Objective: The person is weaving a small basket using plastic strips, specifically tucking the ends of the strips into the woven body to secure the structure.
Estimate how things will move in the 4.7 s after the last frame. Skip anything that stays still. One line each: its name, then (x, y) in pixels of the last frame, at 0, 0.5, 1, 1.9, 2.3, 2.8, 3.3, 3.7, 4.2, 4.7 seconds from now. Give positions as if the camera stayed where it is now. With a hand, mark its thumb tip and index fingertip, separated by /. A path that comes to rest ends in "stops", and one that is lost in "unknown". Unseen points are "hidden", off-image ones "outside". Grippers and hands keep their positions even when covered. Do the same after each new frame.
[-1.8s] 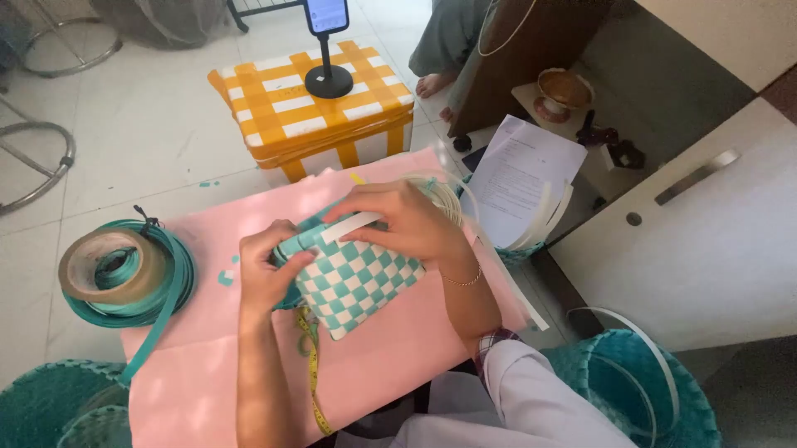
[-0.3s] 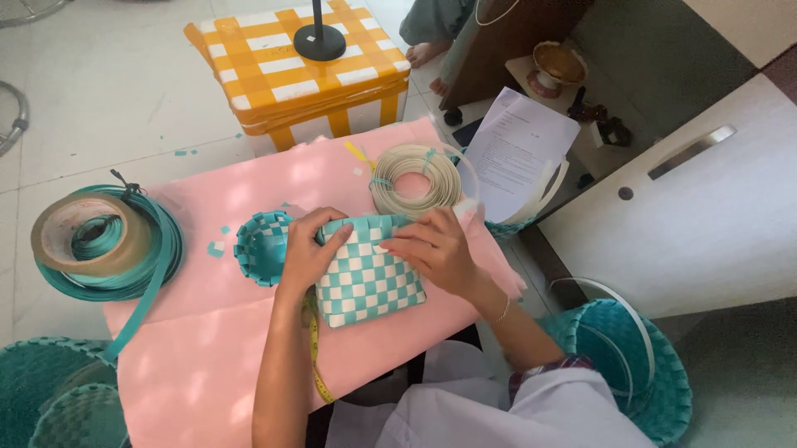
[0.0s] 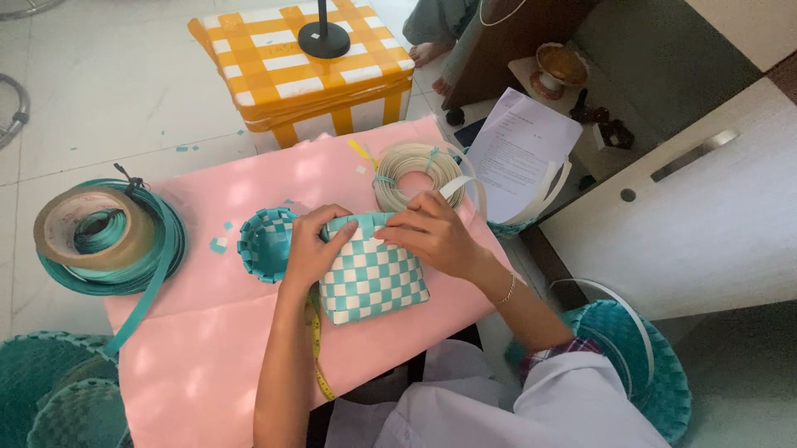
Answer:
teal and white checkered basket: (370, 269) (371, 268) (375, 266) (373, 272) (361, 272) (335, 305) (306, 313) (291, 316) (295, 314) (304, 315)
white plastic strip: (451, 188) (435, 181) (462, 202) (463, 245) (464, 250) (458, 268) (444, 281) (436, 287) (427, 284) (429, 282)
left hand: (351, 217)/(352, 228) (353, 217)/(351, 226) (357, 216)/(358, 225) (352, 221)/(355, 231) (302, 233)/(312, 240) (272, 240)/(279, 252) (272, 244)/(279, 252) (273, 282)/(280, 286) (247, 299)/(256, 299) (247, 302)/(257, 299)
right hand: (383, 238)/(382, 236) (380, 235)/(387, 244) (390, 240)/(393, 249) (427, 235)/(429, 224) (444, 245)/(441, 237) (410, 298)/(402, 284) (387, 321)/(384, 307) (374, 326)/(370, 310) (365, 323)/(360, 305) (365, 318)/(360, 300)

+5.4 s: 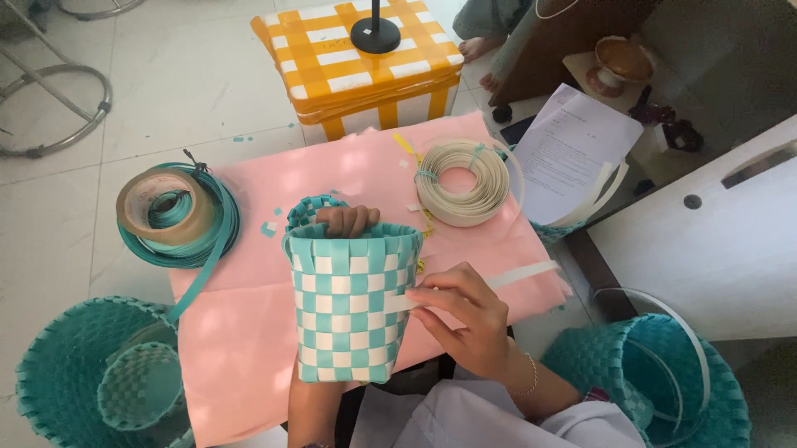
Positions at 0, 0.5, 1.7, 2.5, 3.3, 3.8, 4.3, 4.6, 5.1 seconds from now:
teal and white checkered basket: (351, 301) (351, 304) (416, 258) (418, 263) stops
white plastic strip: (482, 285) (478, 270) (507, 236) (502, 246) (512, 261) (518, 270) (515, 264) (507, 253) (498, 246)
left hand: (296, 280)/(306, 274) (300, 273)/(309, 264) (373, 210)/(380, 229) (382, 212)/(388, 231) (444, 251)/(439, 210) (438, 256)/(431, 208) stops
right hand: (416, 312)/(411, 292) (417, 296)/(402, 295) (485, 226)/(476, 211) (473, 233)/(473, 226) (459, 248)/(456, 241) (461, 252)/(460, 249) (456, 254)/(455, 248) stops

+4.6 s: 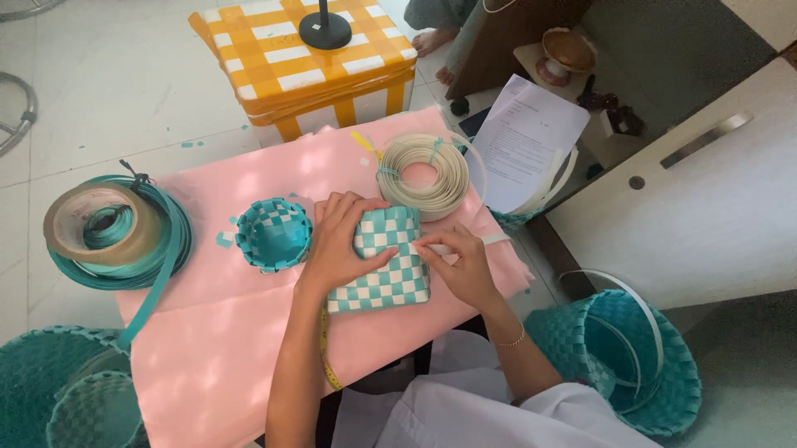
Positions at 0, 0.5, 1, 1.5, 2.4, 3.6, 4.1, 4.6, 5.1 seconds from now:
white plastic strip: (466, 245) (456, 239) (458, 242) (454, 240) (457, 253) (451, 254) (436, 250) (429, 243) (455, 251)
left hand: (397, 252)/(388, 207) (399, 252)/(389, 208) (395, 249)/(386, 204) (397, 250)/(386, 204) (390, 251)/(385, 206) (381, 250)/(392, 206) (366, 236)/(389, 197) (359, 238)/(387, 200) (369, 228)/(393, 204)
right hand: (418, 249)/(417, 246) (420, 250)/(412, 245) (411, 250)/(409, 246) (410, 249)/(408, 244) (421, 249)/(420, 264) (419, 252)/(427, 268) (403, 249)/(401, 227) (386, 248)/(386, 249) (362, 267)/(368, 274)

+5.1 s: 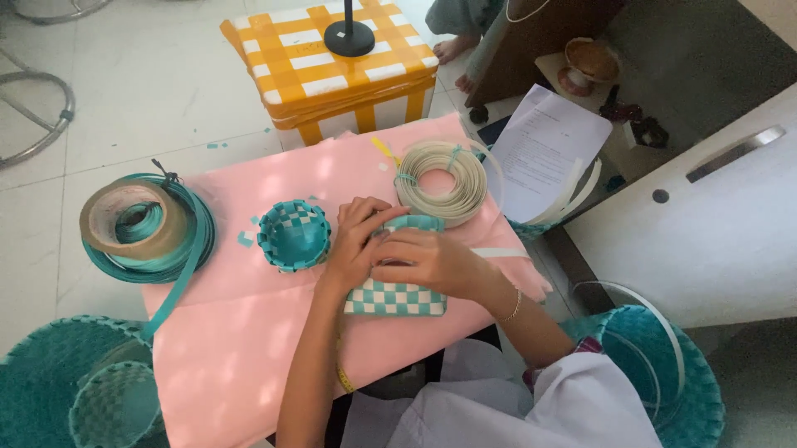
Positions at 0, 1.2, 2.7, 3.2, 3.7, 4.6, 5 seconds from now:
white plastic strip: (471, 253) (473, 237) (418, 256) (451, 252) (463, 247) (468, 246) (459, 248)
left hand: (385, 228)/(410, 205) (393, 224)/(409, 201) (409, 232)/(412, 210) (406, 229)/(407, 207) (407, 229)/(407, 206) (403, 228)/(404, 205) (391, 250)/(403, 202)
right hand: (378, 266)/(384, 272) (416, 262)/(430, 272) (438, 244)/(444, 249) (483, 246)/(492, 246) (494, 240)/(501, 245) (431, 264)/(411, 253) (436, 275)/(415, 254)

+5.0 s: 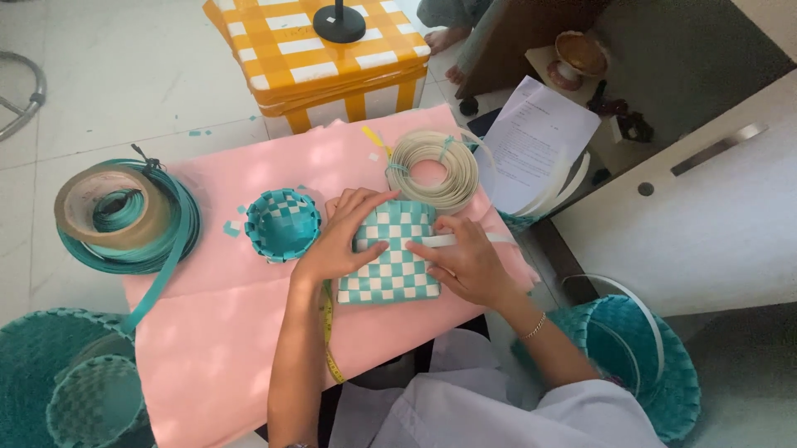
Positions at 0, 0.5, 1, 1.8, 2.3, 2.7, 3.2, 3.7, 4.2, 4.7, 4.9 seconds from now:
right hand: (430, 267)/(409, 246) (421, 276)/(395, 250) (428, 274)/(407, 247) (426, 279)/(402, 246) (429, 285)/(402, 250) (425, 285)/(399, 249) (424, 283)/(399, 250) (422, 276)/(400, 248) (426, 267)/(402, 244) (421, 276)/(399, 244) (421, 275)/(398, 245)

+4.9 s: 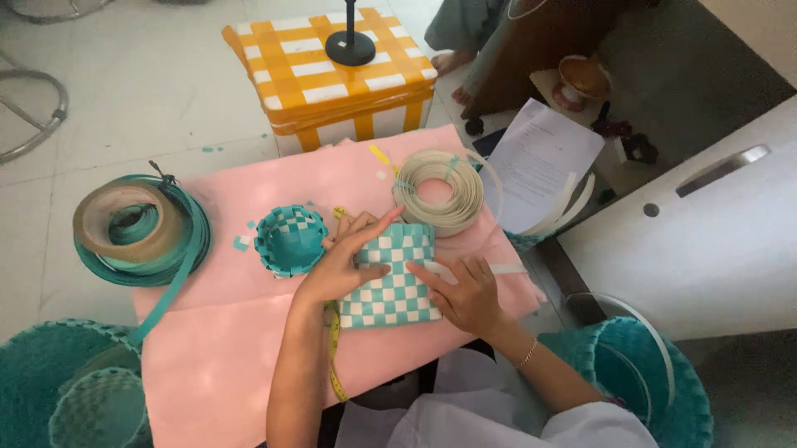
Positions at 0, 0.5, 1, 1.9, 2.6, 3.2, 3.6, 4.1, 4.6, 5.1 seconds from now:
teal and white checkered basket: (390, 276) (389, 275) (392, 274) (394, 277) (397, 275) (398, 277) (402, 276) stops
white plastic strip: (466, 268) (461, 262) (466, 259) (470, 258) (467, 260) (472, 258) (471, 251) (469, 253) (464, 246) (465, 245)
right hand: (428, 294)/(405, 264) (426, 293)/(404, 263) (423, 289)/(411, 260) (436, 272)/(428, 263) (420, 270)/(414, 255) (408, 272)/(410, 264) (406, 263)/(409, 264) (404, 267)/(404, 259) (416, 264)/(417, 267) (417, 268)/(416, 271)

